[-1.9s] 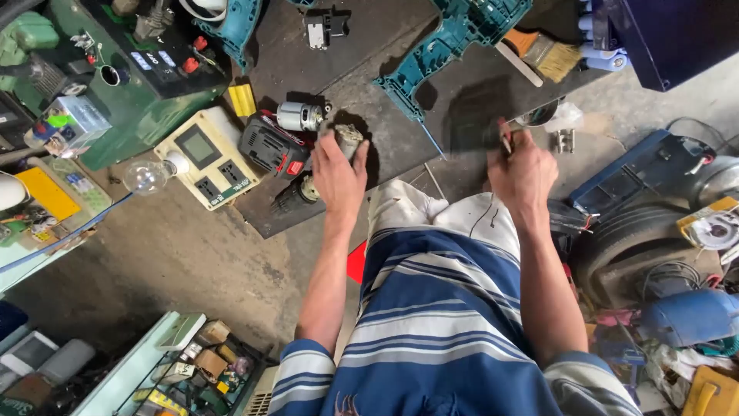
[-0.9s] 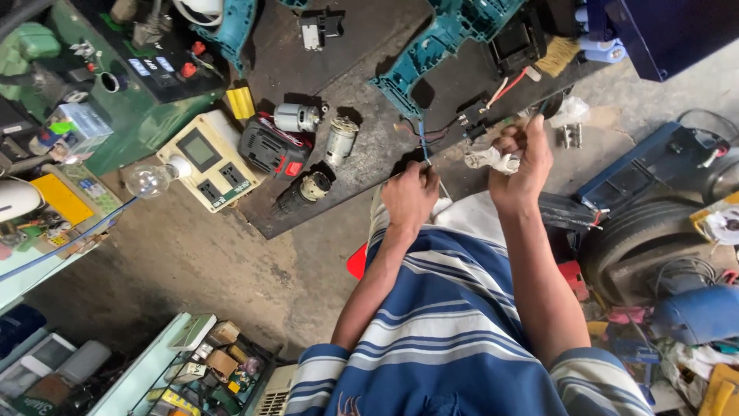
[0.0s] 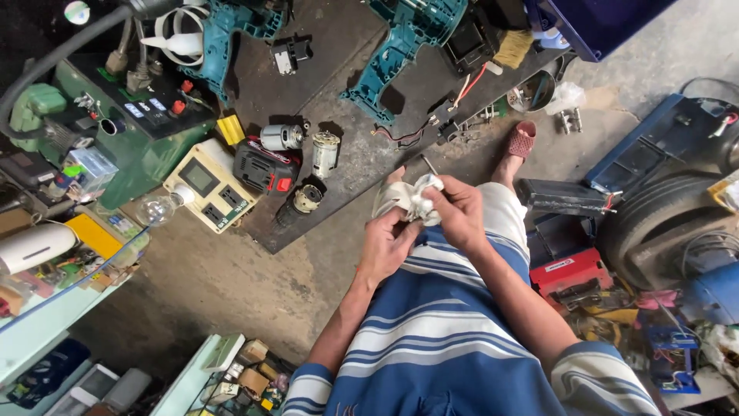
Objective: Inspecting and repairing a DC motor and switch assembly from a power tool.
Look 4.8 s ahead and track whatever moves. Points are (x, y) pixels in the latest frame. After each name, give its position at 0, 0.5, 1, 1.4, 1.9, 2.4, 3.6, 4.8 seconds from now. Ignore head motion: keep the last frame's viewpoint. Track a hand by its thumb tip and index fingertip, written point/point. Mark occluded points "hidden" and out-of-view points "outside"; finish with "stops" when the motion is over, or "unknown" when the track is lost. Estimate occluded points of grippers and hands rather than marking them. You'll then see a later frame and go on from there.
large silver DC motor with cream end plate: (326, 155) (326, 155) (326, 155) (326, 155) (326, 155) (326, 155) (326, 155) (336, 173)
black trigger switch assembly with wires and battery connector: (445, 117) (445, 117) (445, 117) (445, 117) (445, 117) (445, 117) (445, 117) (414, 140)
crumpled white tissue: (416, 199) (454, 174) (400, 214) (420, 187) (464, 176) (520, 190) (422, 168) (393, 183)
thin blue stick tool: (405, 190) (407, 222) (403, 211) (399, 202) hidden hidden hidden hidden
left hand: (422, 221)/(414, 233) (399, 249)/(403, 256) (391, 224)/(397, 237) (398, 215)/(407, 224) outside outside (309, 185)/(301, 180) (321, 177)/(309, 153)
right hand: (426, 189)/(423, 186) (458, 169)/(454, 168) (413, 210)/(403, 205) (421, 189)/(423, 167) (465, 182)/(463, 172) (525, 196)/(525, 189) (409, 159)/(408, 158) (365, 177)/(364, 173)

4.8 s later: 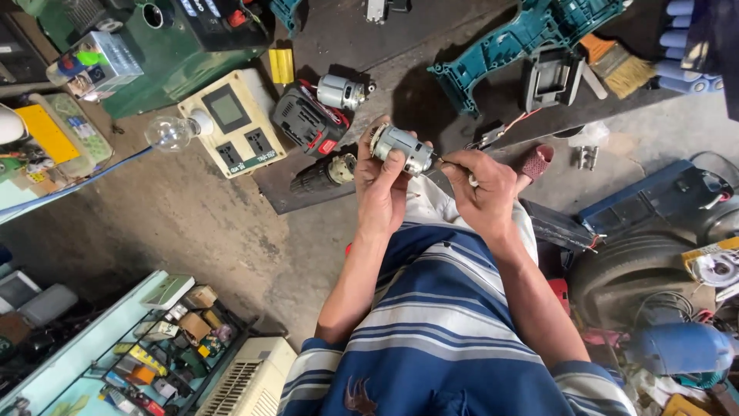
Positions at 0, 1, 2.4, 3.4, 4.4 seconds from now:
large silver DC motor with cream end plate: (401, 149) (384, 170) (384, 180) (365, 164) (360, 170)
black trigger switch assembly with wires and battery connector: (494, 138) (468, 145) (462, 157) (459, 148) (488, 173)
crumpled white tissue: (473, 180) (453, 191) (439, 205) hidden (502, 206)
left hand: (398, 151)/(386, 119) (376, 167)/(360, 150) (389, 180)/(369, 154) (351, 163)/(349, 143) (349, 183)/(343, 151)
right hand: (442, 164)/(444, 159) (421, 175)/(421, 172) (417, 181)/(420, 184) (415, 179)/(409, 169) (512, 166)/(511, 166)

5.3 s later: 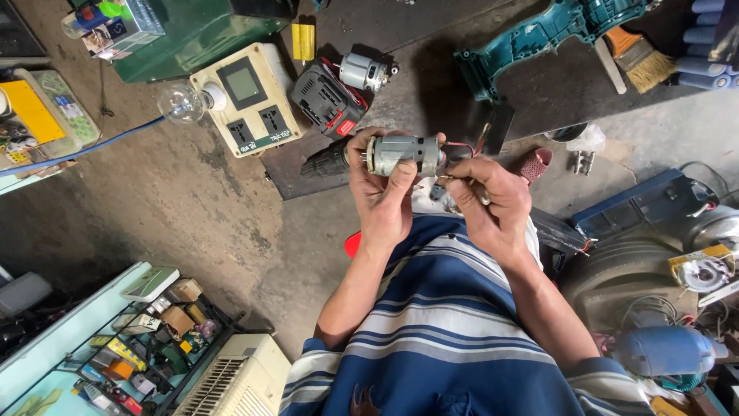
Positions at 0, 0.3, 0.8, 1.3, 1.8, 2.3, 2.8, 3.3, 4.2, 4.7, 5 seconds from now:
large silver DC motor with cream end plate: (403, 156) (402, 157) (397, 159) (394, 162) (391, 167) (393, 172) (391, 179) (392, 185) (348, 233) (336, 222) (397, 247)
black trigger switch assembly with wires and battery connector: (453, 179) (442, 186) (422, 189) (413, 195) (409, 200) (409, 205) (409, 209) (408, 212) (375, 222) (369, 187) (360, 224)
crumpled white tissue: (485, 199) (481, 196) (475, 197) (469, 199) (464, 208) (463, 211) (456, 219) (452, 222) hidden hidden (482, 234)
black and red battery pack: (329, 99) (329, 99) (329, 99) (329, 99) (329, 99) (329, 99) (329, 99) (329, 99) (323, 96) (407, 124) (421, 131)
left hand: (416, 160)/(384, 130) (403, 159)/(382, 135) (405, 155)/(378, 130) (396, 161)/(377, 137) (396, 165)/(376, 145) (398, 169)/(375, 150) (398, 176)/(371, 159) (406, 184)/(374, 165) (346, 224)/(351, 208) (352, 240)/(353, 225) (422, 263)/(412, 246)
right hand: (450, 176)/(450, 174) (446, 174)/(443, 170) (439, 174)/(436, 173) (431, 178)/(428, 177) (431, 184)/(426, 184) (431, 188)/(426, 187) (430, 193)/(424, 194) (426, 199)/(425, 198) (313, 148)/(345, 110) (402, 149)/(408, 106) (459, 258)/(462, 210)

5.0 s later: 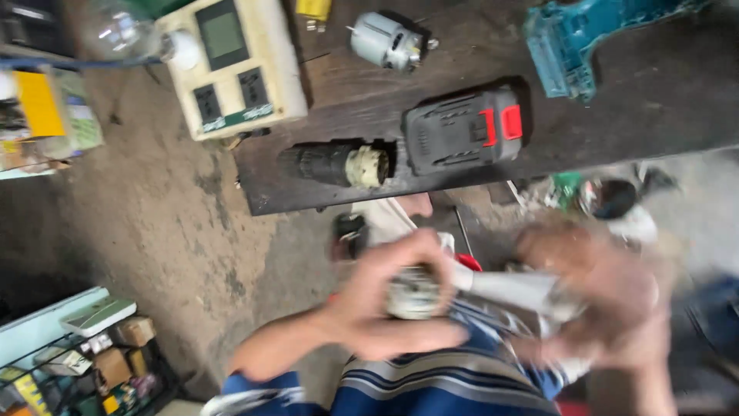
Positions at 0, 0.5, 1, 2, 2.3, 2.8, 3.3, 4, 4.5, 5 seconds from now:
large silver DC motor with cream end plate: (413, 292) (483, 356) (541, 338) (556, 322) (563, 336) (577, 356) outside outside (410, 351) (537, 245)
black trigger switch assembly with wires and battery connector: (351, 236) (448, 293) (495, 321) (501, 305) (499, 315) (509, 326) outside (377, 244) (358, 239) (398, 182)
crumpled white tissue: (561, 303) hidden hidden hidden hidden hidden outside outside (435, 414) (523, 308)
small silver DC motor: (387, 42) (387, 42) (372, 88) outside stops
black drill chuck with cream gearbox: (337, 165) (337, 165) (337, 165) (352, 168) (372, 86) (396, 27) (406, 122) stops
left hand: (463, 334)/(445, 295) (466, 386)/(485, 314) (350, 138)/(347, 125) (327, 184)/(360, 146) (365, 137)/(365, 66) (383, 80)/outside (388, 188)/(387, 161) (450, 254)/(439, 223) (431, 200)/(405, 178) (425, 189)/(384, 169)
right hand: (511, 342)/(527, 256) (450, 359)/(489, 292) (505, 353)/(545, 301) (522, 341)/(556, 285) (528, 354)/(568, 298) (575, 381)/(584, 320) outside/(715, 413) unknown

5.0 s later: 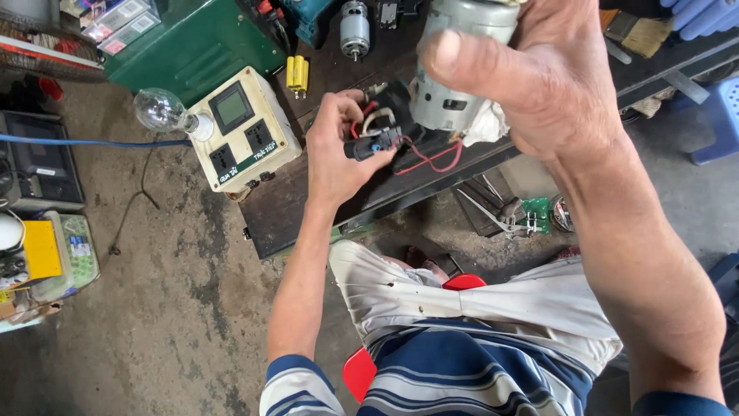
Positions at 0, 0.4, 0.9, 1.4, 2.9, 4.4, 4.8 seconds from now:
large silver DC motor with cream end plate: (446, 64) (483, 68) (495, 100) (494, 112) (518, 108) outside outside
black trigger switch assembly with wires and battery connector: (373, 141) (401, 167) (416, 181) (413, 176) (434, 181) (369, 120) (369, 114)
crumpled white tissue: (461, 124) (490, 118) hidden hidden (499, 147) (396, 85) (433, 72)
left hand: (395, 147)/(360, 128) (408, 161)/(382, 112) (414, 174)/(397, 121) (408, 170)/(391, 114) (424, 180)/(440, 165) (379, 139)/(358, 99) (404, 126)/(353, 86)

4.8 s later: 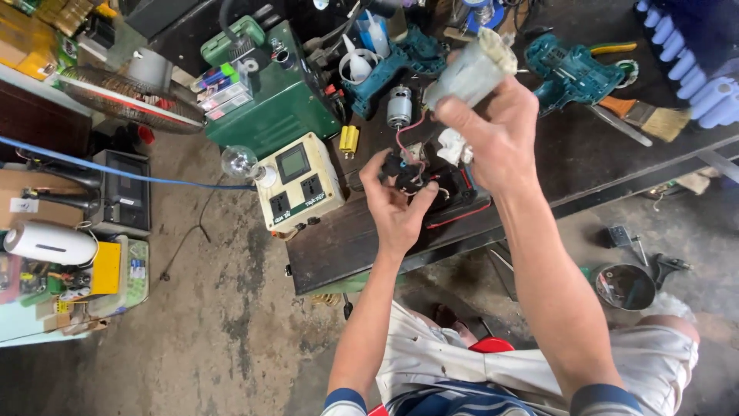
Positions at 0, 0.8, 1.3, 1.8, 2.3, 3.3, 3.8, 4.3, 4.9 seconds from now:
large silver DC motor with cream end plate: (471, 74) (436, 99) (436, 101) (437, 101) (438, 101) (445, 102) stops
black trigger switch assembly with wires and battery connector: (403, 174) (398, 190) stops
crumpled white tissue: (454, 147) (442, 150) (440, 151) (439, 151) (441, 152) (473, 161) stops
left hand: (432, 186)/(392, 152) (424, 181)/(402, 167) stops
right hand: (437, 102)/(446, 70) (412, 116)/(417, 111) (408, 121)/(415, 112) (409, 117)/(417, 111) (411, 118)/(419, 110) (419, 127)/(424, 101) (419, 125)/(424, 102) (423, 125)/(426, 103) (425, 123)/(429, 108)

